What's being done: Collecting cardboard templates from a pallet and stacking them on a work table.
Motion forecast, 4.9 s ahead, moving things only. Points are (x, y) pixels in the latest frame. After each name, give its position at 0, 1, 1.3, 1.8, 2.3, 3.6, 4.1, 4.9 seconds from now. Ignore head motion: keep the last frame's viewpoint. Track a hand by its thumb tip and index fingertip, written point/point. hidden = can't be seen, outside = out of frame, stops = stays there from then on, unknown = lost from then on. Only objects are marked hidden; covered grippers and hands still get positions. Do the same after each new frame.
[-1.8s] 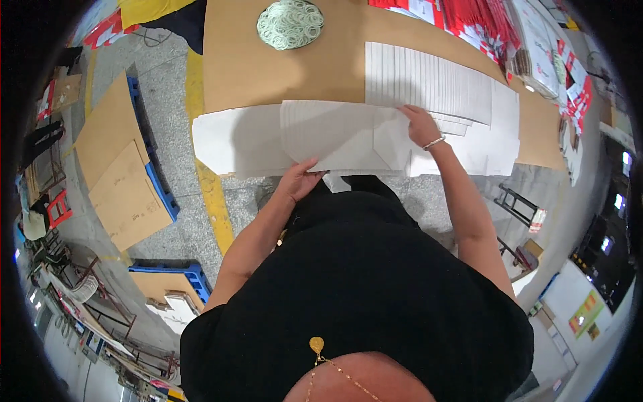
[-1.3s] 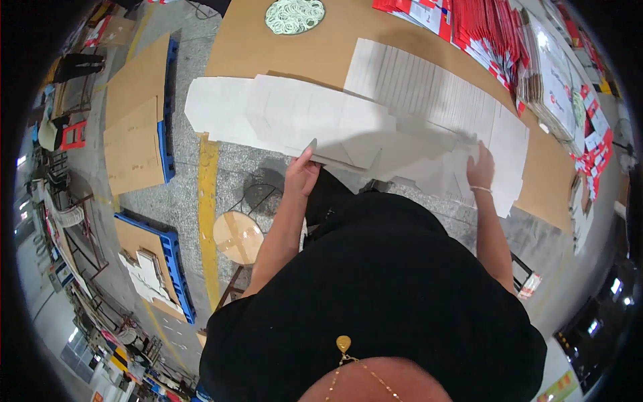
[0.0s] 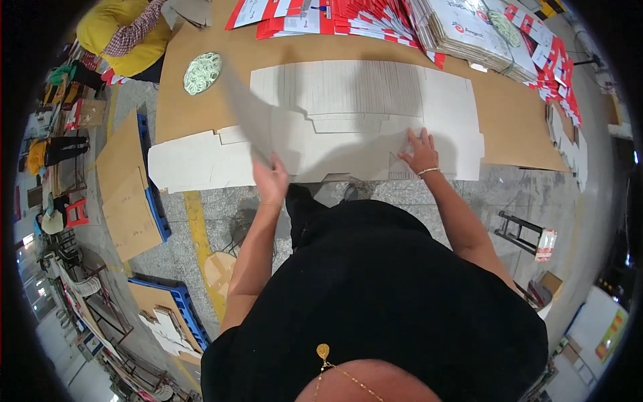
fanned stack of white cardboard templates: (321, 146) (304, 148) (319, 144) (324, 145) (323, 144) (314, 148) (317, 147) (329, 143)
left hand: (275, 154)/(261, 146) (247, 162)/(248, 161) (260, 156)/(248, 144) (258, 151)/(249, 138) (252, 152)/(242, 142) (241, 165)/(240, 160) (229, 163)/(238, 160) (244, 154)/(235, 145)
right hand: (401, 155)/(410, 129) (408, 156)/(416, 130) (413, 155)/(422, 130) (418, 156)/(427, 131) (420, 157)/(429, 131) unknown

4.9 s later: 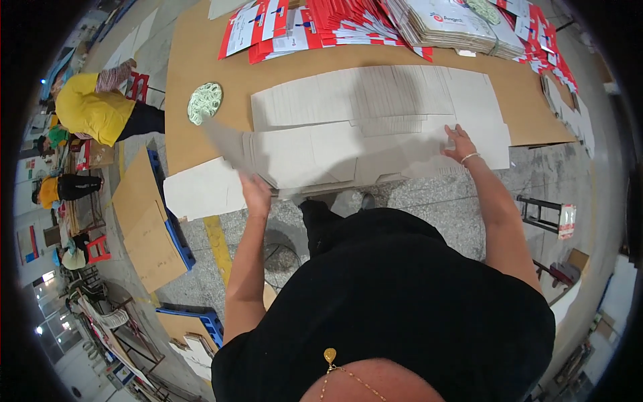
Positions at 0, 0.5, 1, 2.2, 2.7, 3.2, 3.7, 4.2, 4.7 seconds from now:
fanned stack of white cardboard templates: (337, 155) (337, 154) (328, 153) (242, 185) (249, 182) (251, 184) (238, 191) (225, 191) (223, 197)
left hand: (256, 177)/(246, 170) (255, 177)/(240, 165) (260, 179)/(244, 163) (239, 202)/(247, 201) (236, 203)/(239, 202) (237, 205)/(240, 202) (228, 209)/(234, 208) (189, 222)/(193, 221) (187, 219)/(189, 216)
right hand: (443, 154)/(444, 125) (446, 155)/(446, 126) (449, 150)/(448, 124) (239, 160)/(239, 151) (244, 156)/(251, 150) (245, 156)/(251, 149) (228, 165)/(224, 157) (199, 173)/(196, 165) (194, 177)/(190, 170)

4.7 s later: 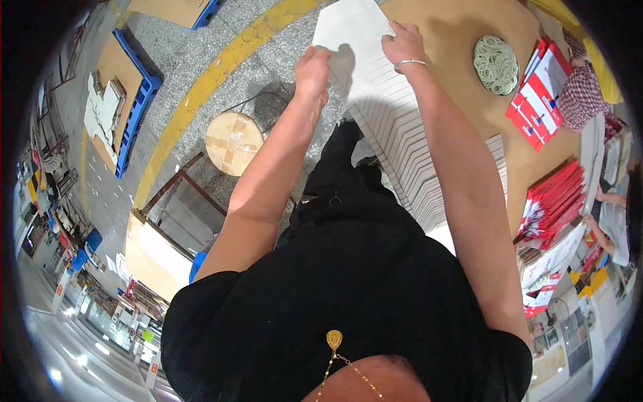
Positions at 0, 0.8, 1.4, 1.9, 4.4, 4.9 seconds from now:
fanned stack of white cardboard templates: (380, 103) (403, 139) (409, 148) (408, 150) (413, 151) (414, 157)
left hand: (324, 51)/(326, 48) (376, 145)/(377, 147) (393, 154)/(396, 131) (392, 150)/(400, 123) (387, 162)/(400, 136) (388, 161)/(403, 137)
right hand: (388, 36)/(393, 22) (450, 127)/(450, 112) (443, 142)/(448, 143) (439, 136)/(444, 140) (446, 139)/(449, 138) (443, 148)/(449, 144)

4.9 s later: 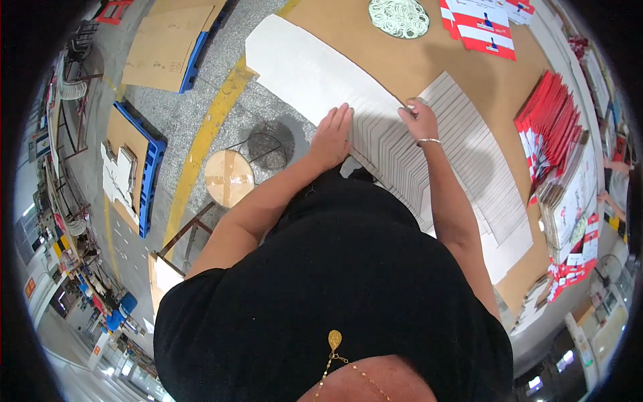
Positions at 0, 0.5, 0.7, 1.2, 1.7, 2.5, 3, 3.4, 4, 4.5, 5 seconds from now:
fanned stack of white cardboard templates: (374, 131) (370, 129) (370, 129) (380, 138) (380, 139) (381, 137) (384, 141) (385, 142) (390, 146) (390, 144) (408, 157)
left hand: (349, 142)/(350, 113) (347, 135)/(345, 106) (348, 134)/(345, 106) (357, 149)/(364, 121) (358, 147)/(363, 120) (359, 145)/(364, 118) (362, 147)/(370, 125) (362, 145)/(369, 125) (365, 150)/(375, 130) (363, 151)/(375, 130) (382, 148)/(381, 138)
right hand: (400, 113)/(407, 108) (394, 105)/(403, 107) (394, 105)/(403, 107) (412, 128)/(421, 129) (411, 126)/(418, 127) (411, 126)/(418, 126) (416, 132)/(425, 133) (415, 132)/(425, 135) (422, 140)/(431, 142) (419, 132)/(427, 135) (436, 149)/(439, 150)

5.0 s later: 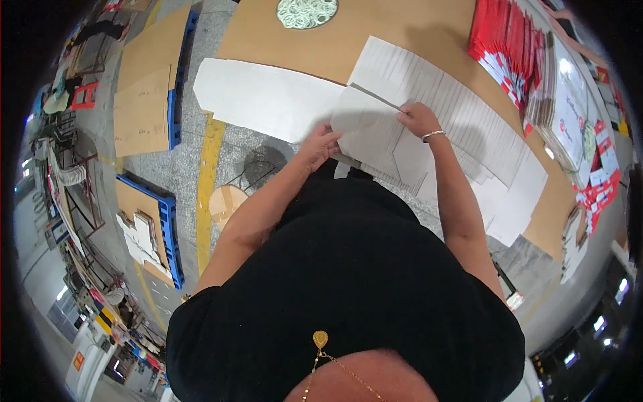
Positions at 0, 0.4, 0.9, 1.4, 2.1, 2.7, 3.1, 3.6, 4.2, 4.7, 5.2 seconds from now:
fanned stack of white cardboard templates: (372, 133) (377, 139) (373, 131) (366, 132) (390, 143) (382, 137) (400, 149) (423, 161) (431, 167) (440, 169) (453, 172)
left hand: (340, 133)/(339, 125) (349, 133)/(345, 132) (342, 125)/(346, 131) (338, 125)/(350, 132) (361, 150)/(366, 146) (361, 142)/(360, 144) (375, 159)/(377, 150) (390, 159)/(386, 154) (389, 158)/(386, 153) (413, 166)/(411, 155) (432, 167)/(429, 149)
right hand: (398, 114)/(403, 114) (400, 121)/(407, 116) (392, 115)/(398, 108) (388, 111)/(396, 110) (419, 132)/(421, 121) (405, 119)/(413, 114) (445, 130)/(453, 119) (477, 198)/(492, 188) stops

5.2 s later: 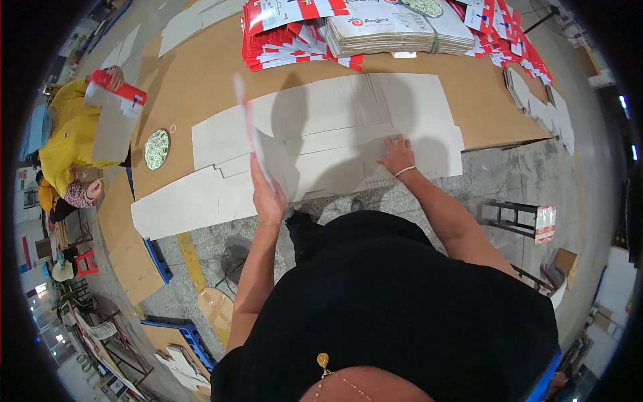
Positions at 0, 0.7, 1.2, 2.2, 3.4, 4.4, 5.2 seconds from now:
fanned stack of white cardboard templates: (311, 163) (301, 173) (304, 168) (304, 166) (307, 166) (307, 166) (234, 194)
left hand: (270, 177)/(257, 167) (253, 188)/(251, 184) (262, 182)/(253, 177) (261, 182)/(250, 171) (255, 181)/(247, 172) (257, 182)/(247, 175) (225, 217)/(230, 214)
right hand: (381, 161)/(389, 138) (387, 162)/(394, 139) (393, 161)/(399, 139) (400, 161)/(406, 138) (407, 160)/(413, 138) (412, 160)/(416, 138) (228, 161)/(226, 148)

